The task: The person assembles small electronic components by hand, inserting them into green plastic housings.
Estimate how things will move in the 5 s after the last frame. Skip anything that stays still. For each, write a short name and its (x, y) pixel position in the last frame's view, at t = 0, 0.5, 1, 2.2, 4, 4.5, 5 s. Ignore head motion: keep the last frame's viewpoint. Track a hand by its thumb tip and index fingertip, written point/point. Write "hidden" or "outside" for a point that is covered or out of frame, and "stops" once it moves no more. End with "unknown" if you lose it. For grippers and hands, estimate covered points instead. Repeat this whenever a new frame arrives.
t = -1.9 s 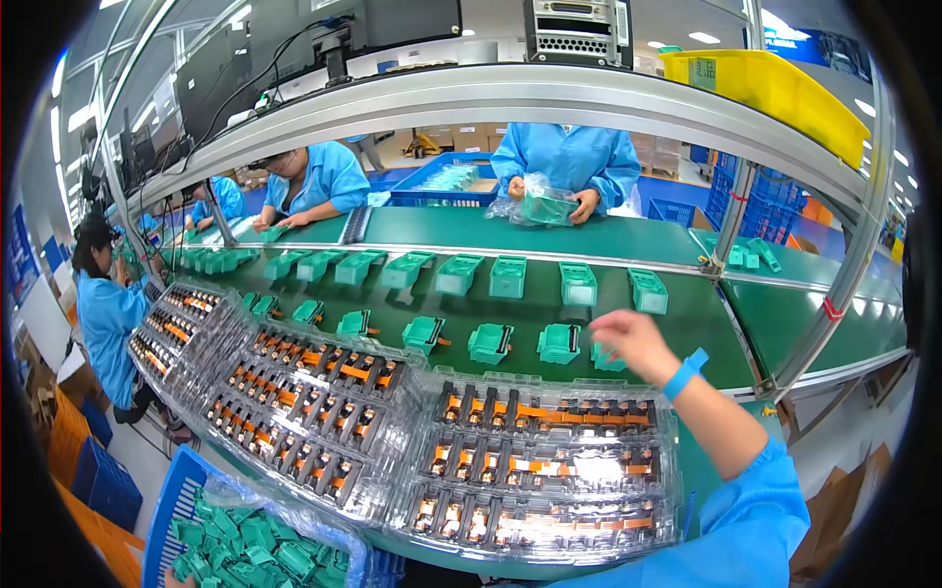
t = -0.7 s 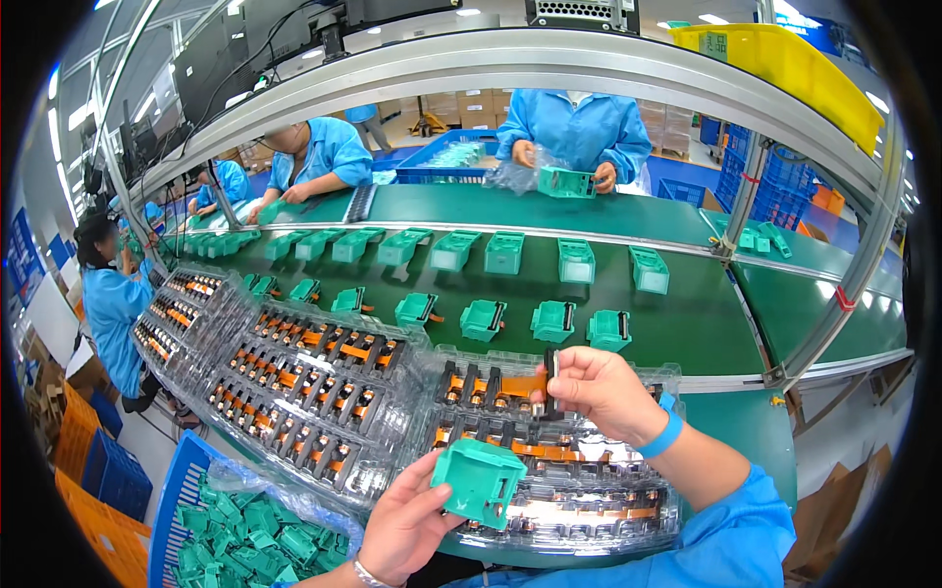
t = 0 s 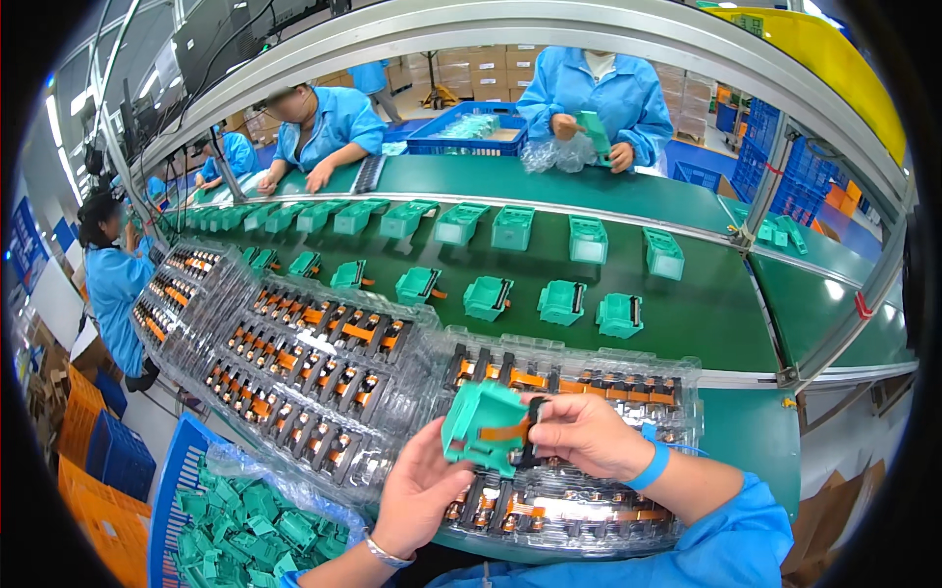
green plastic housing: (483, 426) (478, 435) (505, 520) (498, 450) (633, 293) (637, 310) (602, 310)
black component with orange ribbon: (530, 431) (525, 448) (534, 509) (530, 428) (667, 295) (656, 306) (622, 306)
left hand: (459, 468)/(445, 421) (453, 463)/(441, 413) (489, 511)/(499, 464) (479, 480)/(456, 450) outside unknown
right hand: (532, 437)/(534, 436) (532, 461)/(526, 444) (544, 526)/(534, 509) (534, 434)/(534, 420) (651, 304)/(659, 299) (653, 299)/(660, 305) (516, 394)/(513, 377)

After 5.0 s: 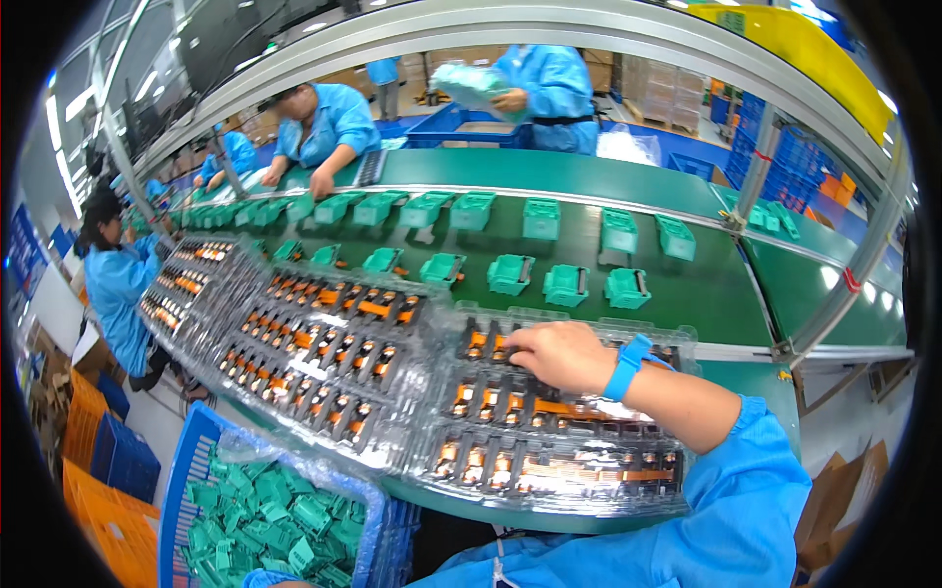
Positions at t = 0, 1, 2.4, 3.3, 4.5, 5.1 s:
green plastic housing: hidden hidden (487, 402) (483, 404) (501, 423) (580, 317)
black component with orange ribbon: (511, 345) (533, 339) (519, 408) (554, 353) (527, 396) (623, 285)
right hand: (517, 363)/(514, 348) (556, 319)/(547, 317) (534, 433)/(528, 418) (553, 392)/(551, 369) (524, 422)/(527, 405) (607, 321)/(608, 315)

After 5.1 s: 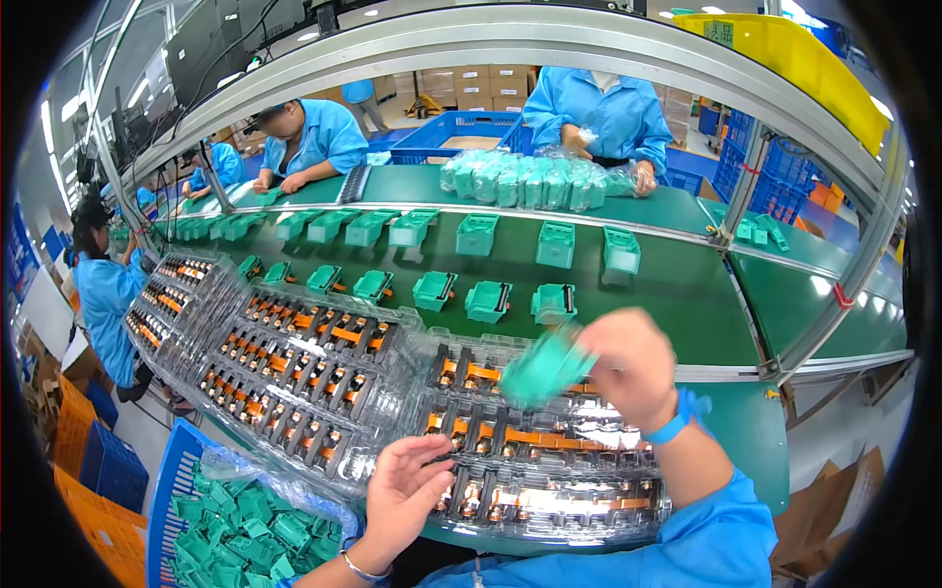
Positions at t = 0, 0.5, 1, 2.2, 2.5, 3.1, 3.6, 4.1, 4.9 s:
green plastic housing: (545, 367) (607, 317) (538, 327) stops
green plastic housing: hidden hidden hidden hidden (221, 512) (186, 538) (292, 516) (447, 441) (456, 445)
black component with orange ribbon: (580, 353) (623, 312) (548, 323) stops
black component with orange ribbon: (462, 369) (462, 369) (462, 369) (483, 365) (498, 365) (507, 372) (514, 380) (517, 371) (486, 423)
left hand: (452, 477)/(432, 440) (296, 511)/(289, 495) (217, 538)/(211, 532) (245, 494)/(218, 477) (217, 519)/(196, 507) (193, 552)/(169, 533) (268, 487)/(280, 454) (442, 460)/(439, 419) (456, 469)/(438, 426)
right hand: (588, 352)/(588, 347) (623, 311)/(634, 310) (624, 307)/(631, 307) (487, 358)/(502, 351) (508, 358)/(515, 353) (518, 366)/(519, 359) (522, 366)/(521, 357) (523, 374)/(519, 363) (495, 429)/(497, 419)

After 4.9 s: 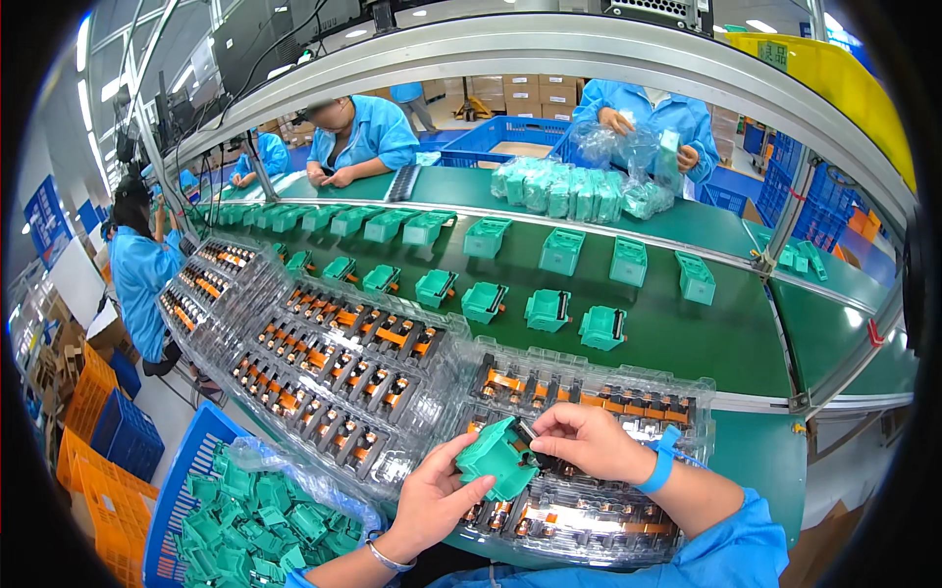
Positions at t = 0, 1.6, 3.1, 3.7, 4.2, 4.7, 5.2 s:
green plastic housing: (496, 459) (651, 333) (622, 334) stops
green plastic housing: hidden hidden (319, 504) (485, 472) (496, 462) stops
black component with orange ribbon: (528, 438) (666, 330) (640, 331) stops
black component with orange ribbon: (484, 375) (484, 375) (486, 377) (566, 347) (541, 433) (528, 443) (527, 447)
left hand: (491, 482)/(477, 437) (332, 498)/(334, 483) (294, 491)/(312, 458) (476, 476)/(471, 443) (493, 490)/(465, 435) (498, 491)/(475, 439) (488, 486)/(476, 443)
right hand: (535, 445)/(537, 434) (661, 326)/(666, 327) (476, 397)/(478, 369) (573, 341)/(559, 347) (554, 451)/(553, 430) (538, 457)/(540, 439) (534, 461)/(538, 450)

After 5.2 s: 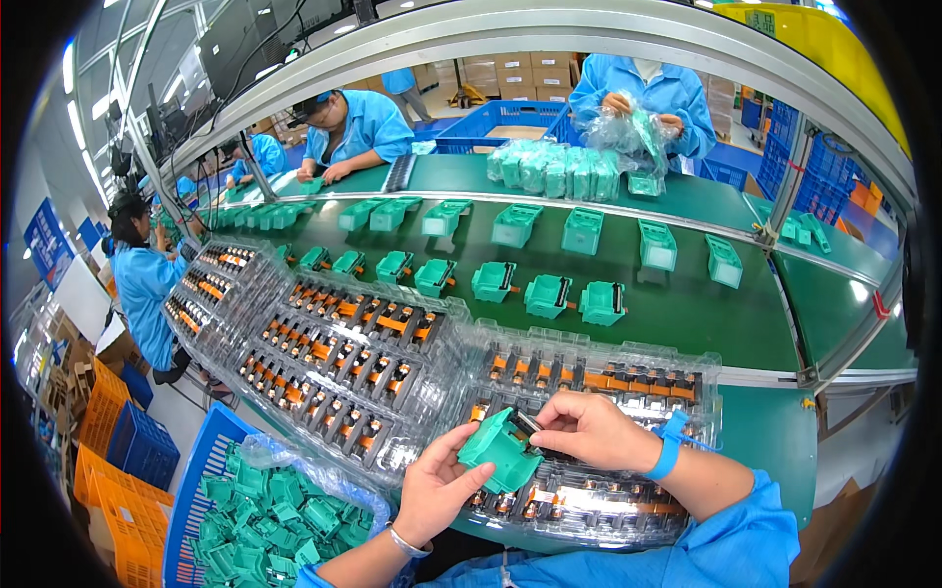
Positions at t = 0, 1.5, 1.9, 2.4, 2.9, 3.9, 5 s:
green plastic housing: (499, 451) (518, 488) (522, 491) (632, 307) (580, 319) stops
black component with orange ribbon: (527, 428) (501, 455) (514, 461) (655, 295) (643, 298) (600, 310) (600, 310)
black component with orange ribbon: hidden hidden hidden hidden hidden (564, 421) (585, 372)
left hand: (490, 469)/(477, 426) (491, 479)/(488, 444) (473, 464)/(480, 457) (357, 468)/(348, 446) (249, 528)/(243, 520) (248, 485)/(245, 481) (471, 461)/(469, 426)
right hand: (536, 442)/(539, 431) (538, 462)/(535, 458) (542, 462)/(536, 454) (652, 297)/(662, 291) (643, 296)/(654, 281) (563, 420)/(575, 405) (582, 370)/(572, 354)

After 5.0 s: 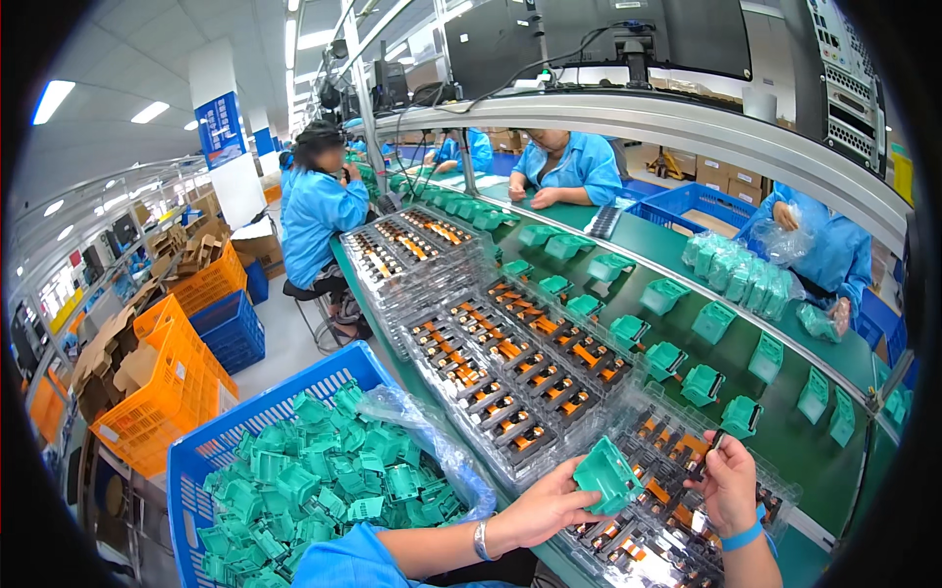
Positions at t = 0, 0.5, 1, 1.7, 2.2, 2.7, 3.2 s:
green plastic housing: (606, 476) (615, 476) (620, 486) (619, 495) (619, 498) (623, 497) (662, 490)
black component with orange ribbon: (711, 453) (681, 469) (658, 478) (648, 490) (647, 496) (648, 492) (686, 471)
left hand: (598, 489)/(606, 461) (598, 502)/(593, 453) (602, 517)/(599, 463) (605, 519)/(606, 467) (605, 523)/(606, 471) (605, 513)/(605, 466) (600, 531)/(600, 460)
right hand: (711, 450)/(708, 435) (674, 489)/(682, 467) (651, 496)/(659, 476) (641, 503)/(645, 487) (634, 510)/(649, 497) (637, 508)/(650, 491) (674, 495)/(683, 490)

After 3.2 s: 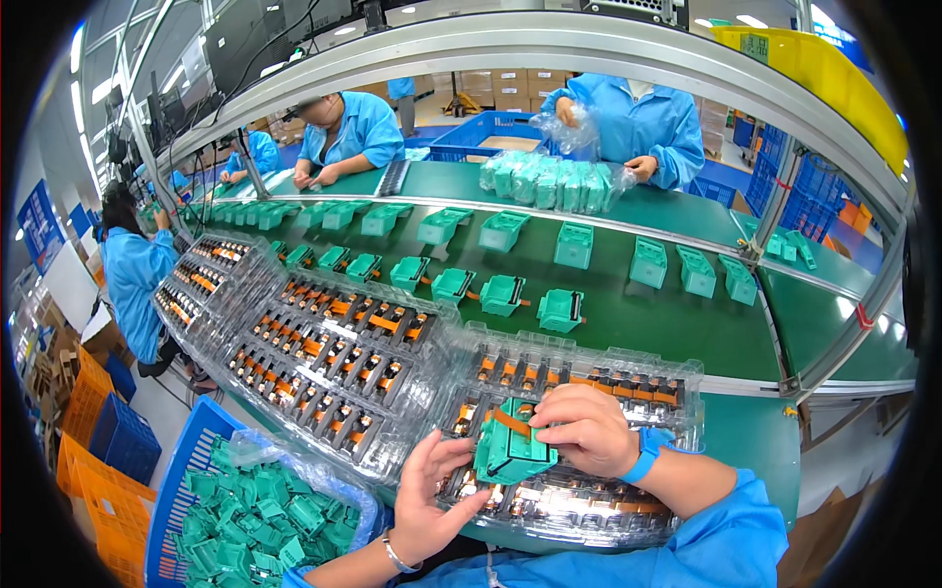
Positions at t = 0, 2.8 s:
green plastic housing: (514, 444) (615, 323)
black component with orange ribbon: (531, 416) (629, 322)
left hand: (485, 497)/(436, 432) (262, 419)/(273, 407)
right hand: (543, 435)/(543, 433) (505, 403)/(494, 393)

